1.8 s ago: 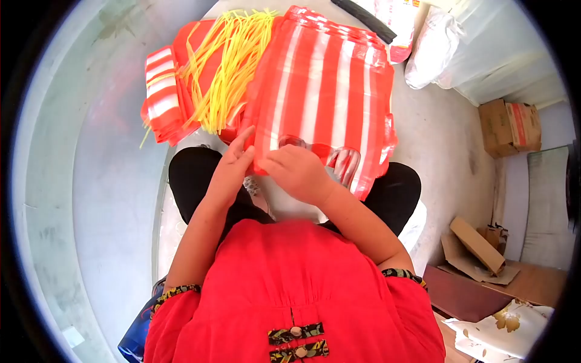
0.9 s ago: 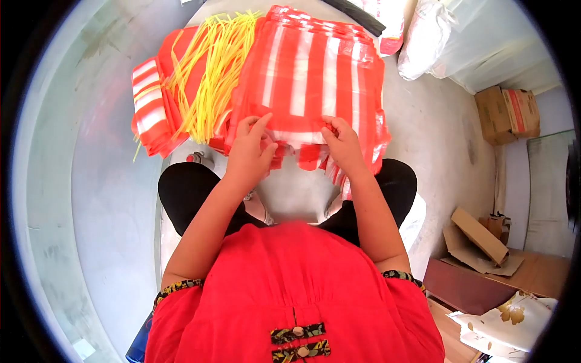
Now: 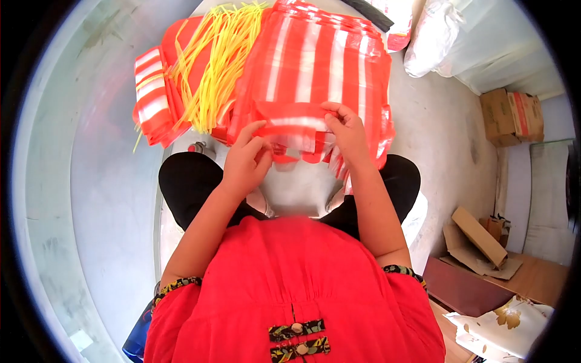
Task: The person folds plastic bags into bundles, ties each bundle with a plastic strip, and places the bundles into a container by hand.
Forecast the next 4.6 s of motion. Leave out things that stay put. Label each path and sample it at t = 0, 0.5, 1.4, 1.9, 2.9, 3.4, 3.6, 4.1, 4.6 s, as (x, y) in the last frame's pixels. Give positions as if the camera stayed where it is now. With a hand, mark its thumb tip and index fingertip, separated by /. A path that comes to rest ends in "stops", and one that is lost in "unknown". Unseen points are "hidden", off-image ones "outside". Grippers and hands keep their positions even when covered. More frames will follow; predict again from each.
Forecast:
red and white striped plastic bag: (309, 83) (310, 81) (316, 79) (319, 78) (310, 84) (315, 95) (316, 94) (320, 93) (328, 91)
left hand: (267, 151)/(266, 146) (261, 161)/(260, 157) (258, 169)/(255, 159) (254, 173)/(252, 161) (250, 163)/(245, 162) (270, 171)/(273, 159) (285, 175)/(289, 158) (310, 159)/(313, 138) (306, 141)/(314, 132)
right hand: (327, 117)/(323, 108) (338, 104)/(335, 95) (378, 82)/(375, 71) (390, 75)/(389, 65) (321, 95)/(311, 77) (329, 149)/(325, 134) (326, 152)/(319, 137) (331, 151)/(321, 136) (336, 147)/(329, 132)

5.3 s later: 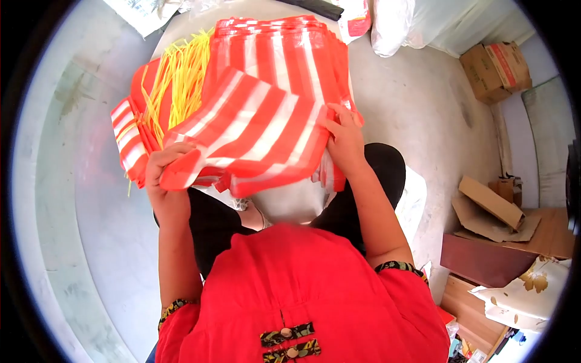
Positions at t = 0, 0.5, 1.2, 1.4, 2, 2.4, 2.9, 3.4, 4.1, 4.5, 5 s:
red and white striped plastic bag: (256, 129) (321, 189) (260, 100) (261, 100) (262, 104) (260, 106) (254, 83) (258, 89) (250, 92) stops
left hand: (188, 162)/(183, 157) (216, 226)/(217, 221) (246, 169)/(250, 161) (248, 172)/(253, 163) (257, 184)/(263, 176) (264, 191)/(272, 186) (275, 146)/(288, 155) (266, 170)/(275, 172) (262, 167)/(268, 166) (258, 162)/(264, 164) (250, 172)/(246, 158)
right hand: (328, 132)/(322, 118) (439, 151)/(439, 147) (270, 107)/(264, 98) (281, 104)/(275, 94) (287, 61)/(289, 47) (280, 66)/(283, 54) (254, 52)/(253, 41) (247, 113)/(239, 99) (238, 132)/(224, 118) (270, 138)/(259, 122) (270, 134)/(262, 120)

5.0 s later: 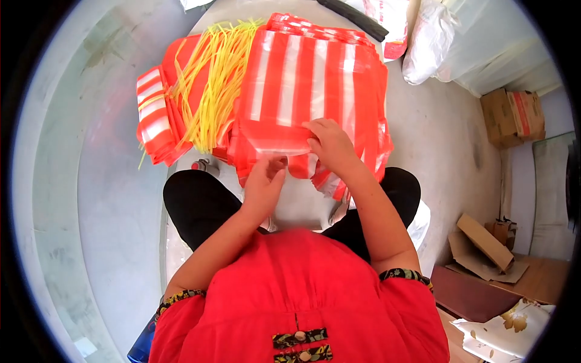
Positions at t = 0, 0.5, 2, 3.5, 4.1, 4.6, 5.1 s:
red and white striped plastic bag: (301, 95) (307, 98) (321, 102) (310, 98) (311, 97) stops
left hand: (284, 173)/(281, 159) (283, 154)/(290, 136) (294, 139)/(303, 135) (289, 165)/(301, 155) (292, 160)/(302, 150) (298, 142)/(300, 137) (300, 139)/(300, 128)
right hand: (311, 140)/(306, 125) (331, 140)/(324, 127) (370, 141)/(376, 127) (318, 129)/(310, 120) (325, 140)/(323, 129) (323, 139)/(324, 128) (319, 155)/(314, 144)

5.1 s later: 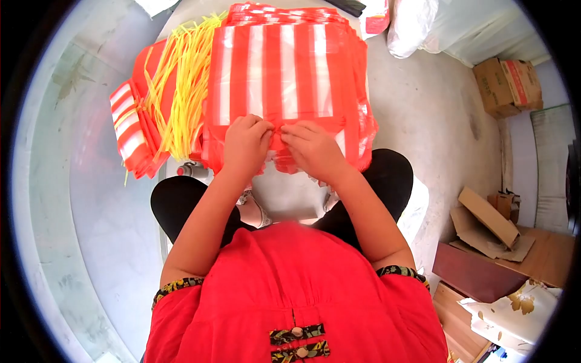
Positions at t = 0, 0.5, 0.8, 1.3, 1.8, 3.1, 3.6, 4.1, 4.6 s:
red and white striped plastic bag: (276, 83) (271, 81) (273, 82) (272, 102) (285, 107) (287, 114) (287, 107) (282, 110) (282, 109)
left hand: (270, 135)/(269, 122) (257, 139)/(265, 125) (253, 138)/(259, 126) (230, 132)/(225, 124) (227, 128)/(218, 130) (222, 117)/(218, 121) (226, 105)/(220, 108) (241, 113)/(231, 95) (239, 134)/(251, 104)
right hand: (292, 149)/(285, 138) (294, 142)/(284, 125) (294, 136)/(286, 127) (297, 117)/(309, 119) (338, 123)/(340, 111) (351, 105)/(355, 103) (346, 99)/(350, 93) (297, 138)/(292, 104) (323, 128)/(313, 104)

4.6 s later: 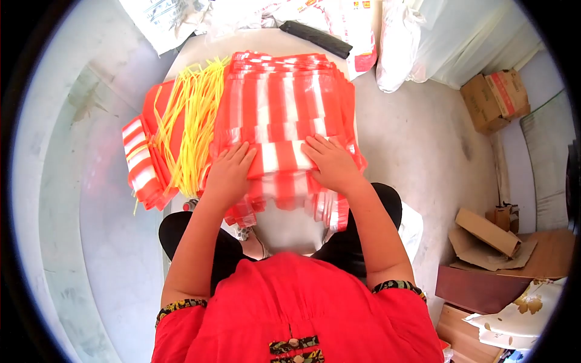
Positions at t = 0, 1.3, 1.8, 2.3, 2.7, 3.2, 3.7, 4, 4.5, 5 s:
red and white striped plastic bag: (280, 152) (285, 145) (289, 176) (285, 177) stops
left hand: (242, 174)/(252, 148) (243, 165)/(245, 149) (280, 212)/(285, 201) (279, 217)/(279, 199) (277, 218)/(279, 201) (278, 217)/(279, 203) (278, 216)/(277, 202) (277, 216)/(277, 204) stops
right hand: (315, 168)/(306, 147) (334, 135)/(325, 122) (300, 179)/(305, 153) (278, 164)/(293, 129) (268, 165)/(283, 125) (277, 145)/(280, 118) (262, 193)/(259, 166) (271, 160)/(276, 131) (265, 139)/(277, 112) (278, 132)/(286, 111)

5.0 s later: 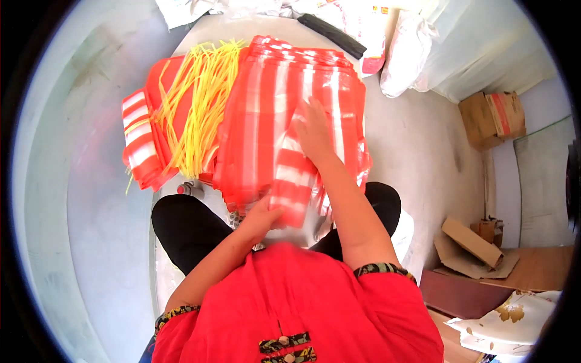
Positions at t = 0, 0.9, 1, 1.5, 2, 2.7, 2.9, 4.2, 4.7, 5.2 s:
red and white striped plastic bag: (296, 165) (292, 166) (296, 162) (296, 162) (295, 162) (308, 167) (329, 161) (344, 145) stops
yellow plastic tie strip: hidden hidden hidden hidden (192, 114) (256, 145) (276, 151) (316, 119) (321, 131) (330, 134)
left hand: (285, 207)/(288, 198) (279, 220)/(281, 219) (263, 211)/(263, 209) (193, 163)/(190, 154) (190, 152)/(191, 148) (290, 184)/(298, 185) (302, 171)/(310, 171) (338, 144)/(329, 129) stops
right hand: (295, 122)/(304, 102) (292, 170)/(309, 136) (293, 165)/(309, 135) (293, 167)/(308, 137) (293, 167)/(309, 138) (318, 165)/(321, 141) (336, 161)/(344, 137) (375, 161)/(369, 160) (371, 153)/(366, 143) (387, 143)/(379, 143)

